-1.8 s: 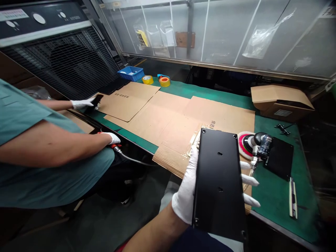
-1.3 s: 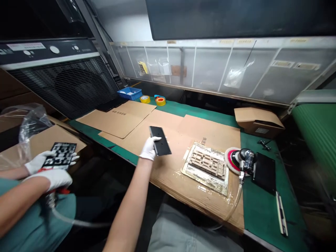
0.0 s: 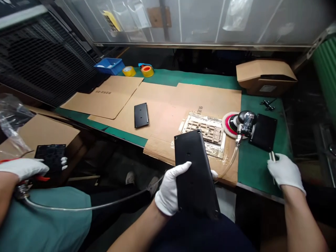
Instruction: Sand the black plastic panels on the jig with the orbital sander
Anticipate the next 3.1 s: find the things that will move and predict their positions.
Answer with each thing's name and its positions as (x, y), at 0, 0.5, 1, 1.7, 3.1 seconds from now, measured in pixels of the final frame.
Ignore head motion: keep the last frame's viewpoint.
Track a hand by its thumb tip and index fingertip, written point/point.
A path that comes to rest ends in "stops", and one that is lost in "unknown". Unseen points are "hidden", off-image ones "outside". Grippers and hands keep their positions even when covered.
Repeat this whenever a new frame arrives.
black plastic panel: (194, 174) (193, 214) (192, 229) (192, 229) (203, 130)
cream utility knife: (274, 165) (252, 213) (222, 232) (221, 242) hidden
left hand: (189, 163)/(211, 172) (191, 201)/(198, 200) (192, 220)/(201, 217) (192, 221)/(201, 217) (212, 138)/(213, 125)
right hand: (269, 158)/(271, 155) (239, 213)/(234, 192) (219, 235)/(209, 210) (220, 244)/(210, 221) (248, 126)/(263, 117)

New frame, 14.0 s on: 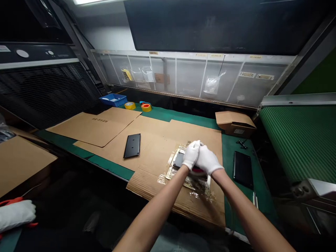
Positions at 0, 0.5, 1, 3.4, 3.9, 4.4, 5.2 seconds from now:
orbital sander with red and white pad: (198, 165) (208, 172) (206, 182) hidden hidden (181, 176) (207, 151)
left hand: (198, 143)/(202, 148) (207, 149)/(212, 154) (205, 154)/(210, 156) unknown
right hand: (195, 158)/(196, 150) (205, 166)/(205, 154) (204, 172)/(202, 157) unknown

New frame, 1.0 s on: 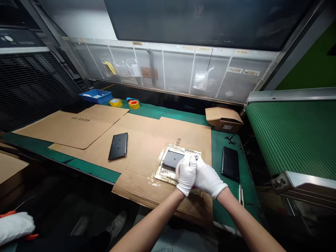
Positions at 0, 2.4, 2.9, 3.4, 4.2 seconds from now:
orbital sander with red and white pad: (194, 179) hidden hidden (169, 175) (197, 147)

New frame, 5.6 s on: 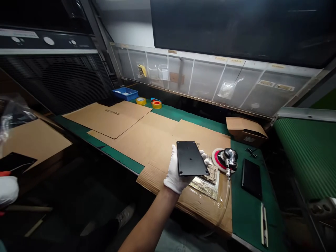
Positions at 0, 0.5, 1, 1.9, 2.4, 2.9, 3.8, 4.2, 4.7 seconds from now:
black plastic panel: (191, 158) (134, 138) (141, 147) stops
black plastic panel: hidden hidden (215, 172) outside (196, 228) outside outside stops
cream utility knife: (264, 224) (264, 224) (264, 224) (261, 230) (232, 223) (230, 221) outside outside outside
left hand: (173, 142)/(202, 151) (140, 135)/(142, 135) unknown

